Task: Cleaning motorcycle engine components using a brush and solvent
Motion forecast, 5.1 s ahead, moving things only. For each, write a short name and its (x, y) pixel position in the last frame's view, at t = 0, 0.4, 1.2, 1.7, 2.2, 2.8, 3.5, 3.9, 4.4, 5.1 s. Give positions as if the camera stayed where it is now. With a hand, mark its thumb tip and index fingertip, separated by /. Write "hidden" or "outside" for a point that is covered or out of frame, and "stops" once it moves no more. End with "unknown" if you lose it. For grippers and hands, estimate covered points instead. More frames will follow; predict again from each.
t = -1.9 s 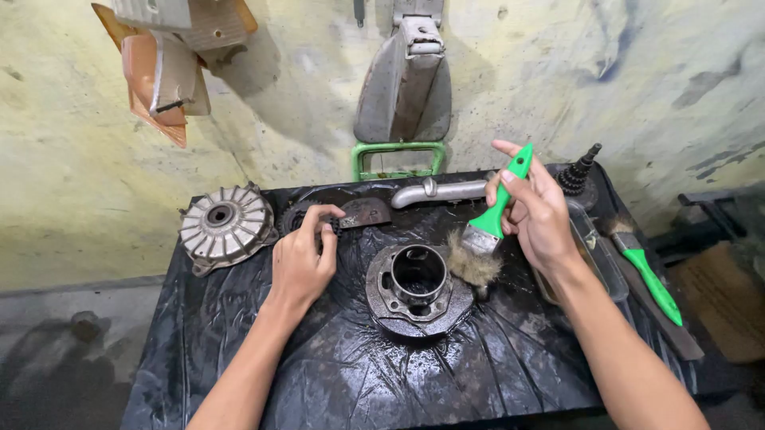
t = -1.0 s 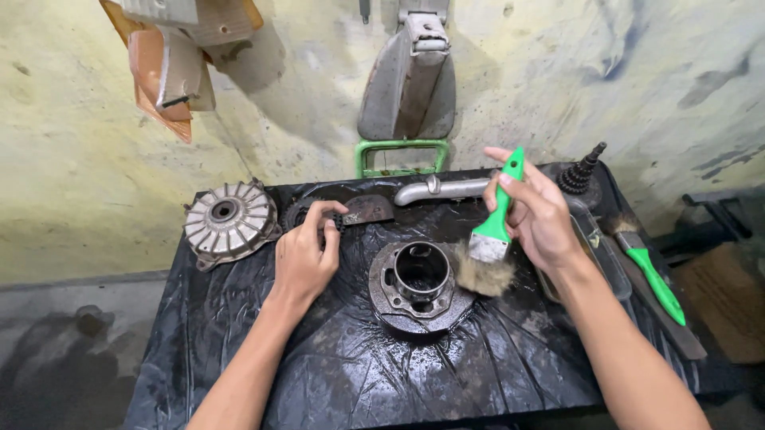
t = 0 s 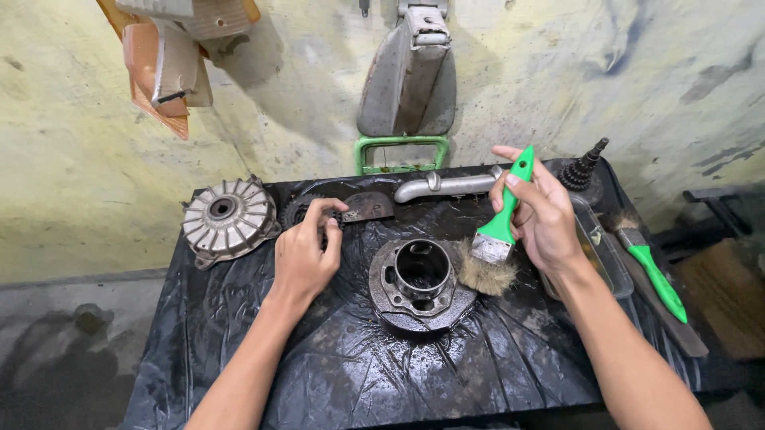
green-handled paintbrush: (501, 223) (498, 226) (498, 228) (496, 226) (399, 204) (402, 283) (440, 210) (371, 267) (492, 274) (362, 251)
right hand: (512, 177)/(497, 148) (505, 180)/(491, 153) (503, 184)/(503, 166) (503, 181)/(500, 164) (379, 178)/(372, 161) (389, 278)/(382, 263) (420, 185)/(416, 173) (366, 273)/(355, 260) (488, 263)/(480, 251) (347, 256)/(345, 230)

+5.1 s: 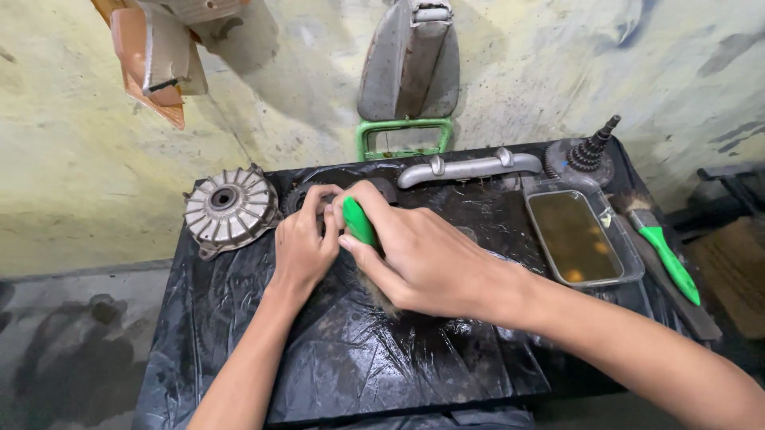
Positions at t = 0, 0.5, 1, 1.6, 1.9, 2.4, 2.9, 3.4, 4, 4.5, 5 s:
green-handled paintbrush: (365, 239) (369, 242) (404, 182) (487, 188) (507, 197) (546, 266) (514, 338) (503, 342) (512, 343) (472, 366) (456, 361)
right hand: (349, 244)/(346, 217) (338, 218)/(350, 201) (394, 150)/(409, 130) (499, 152)/(516, 143) (526, 167)/(546, 164) (585, 249)/(614, 259) (557, 336)/(584, 348) (551, 345)/(573, 356) (552, 333)/(579, 342) (483, 381)/(477, 369) (479, 377)/(518, 393)

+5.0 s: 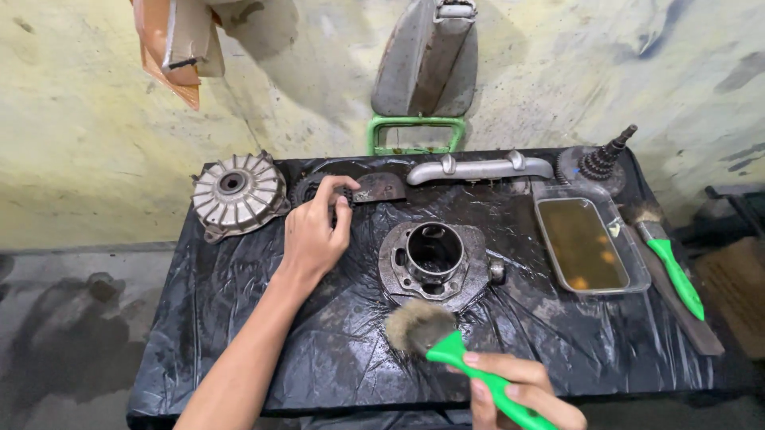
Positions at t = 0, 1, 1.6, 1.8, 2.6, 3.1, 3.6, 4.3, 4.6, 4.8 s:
green-handled paintbrush: (461, 358) (526, 324) (553, 258) (545, 256) (522, 168) (500, 206) (496, 195) (513, 186) (544, 265) (535, 290)
right hand: (483, 376)/(523, 394) (564, 320)/(594, 311) (591, 241)/(619, 236) (584, 234)/(601, 216) (537, 133)/(540, 101) (490, 159)/(479, 141) (495, 154)/(491, 138) (528, 153)/(544, 130) (577, 232)/(601, 225) (568, 264)/(594, 259)

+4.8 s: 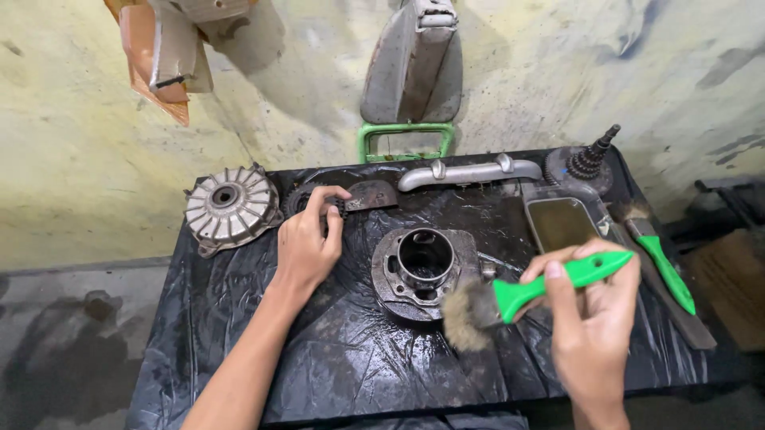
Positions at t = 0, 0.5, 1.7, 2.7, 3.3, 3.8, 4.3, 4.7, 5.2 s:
green-handled paintbrush: (524, 294) (512, 295) (480, 205) (375, 286) (496, 284) (522, 269) (512, 274) (519, 214) (487, 179)
right hand: (555, 267)/(580, 262) (538, 270)/(555, 258) (467, 169)/(452, 144) (379, 302)/(379, 299) (497, 283)/(505, 291) (549, 238)/(560, 227) (527, 243)/(541, 234) (537, 192)/(547, 159) (479, 149)/(486, 127)

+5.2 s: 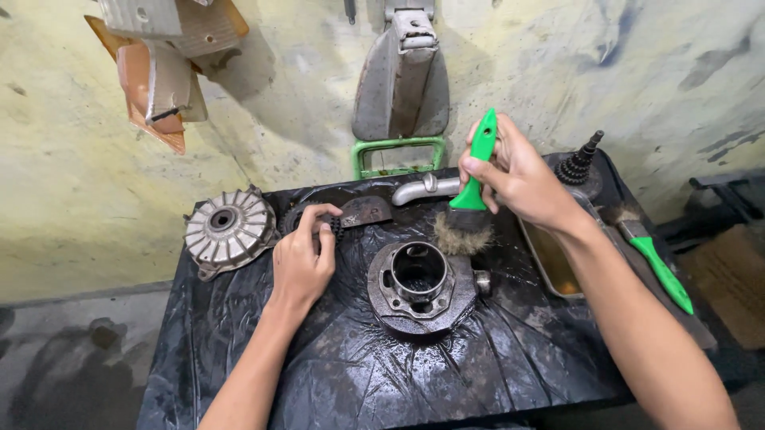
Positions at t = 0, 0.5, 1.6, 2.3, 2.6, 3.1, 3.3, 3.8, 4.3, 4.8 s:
green-handled paintbrush: (472, 189) (473, 202) (471, 230) (485, 187) (480, 208) (489, 195) (479, 226) (482, 209) (466, 214) (464, 205)
right hand: (463, 160)/(467, 139) (461, 168)/(460, 152) (450, 195)/(445, 179) (485, 147)/(494, 132) (466, 180)/(470, 154) (478, 171)/(484, 145) (466, 196)/(465, 171) (471, 173)/(470, 152) (446, 185)/(442, 163) (444, 182)/(442, 157)

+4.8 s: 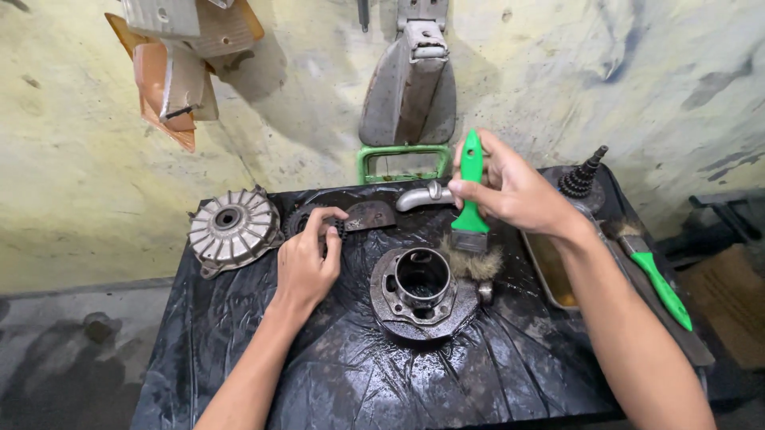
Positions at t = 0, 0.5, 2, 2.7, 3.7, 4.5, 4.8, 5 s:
green-handled paintbrush: (471, 210) (475, 221) (494, 204) (483, 195) (481, 234) (496, 195) (485, 205) (494, 209)
right hand: (451, 187)/(450, 162) (455, 197)/(450, 176) (491, 174)/(490, 148) (486, 165)/(486, 138) (467, 204)/(461, 188) (496, 161)/(501, 134) (479, 171)/(478, 138) (489, 170)/(484, 136)

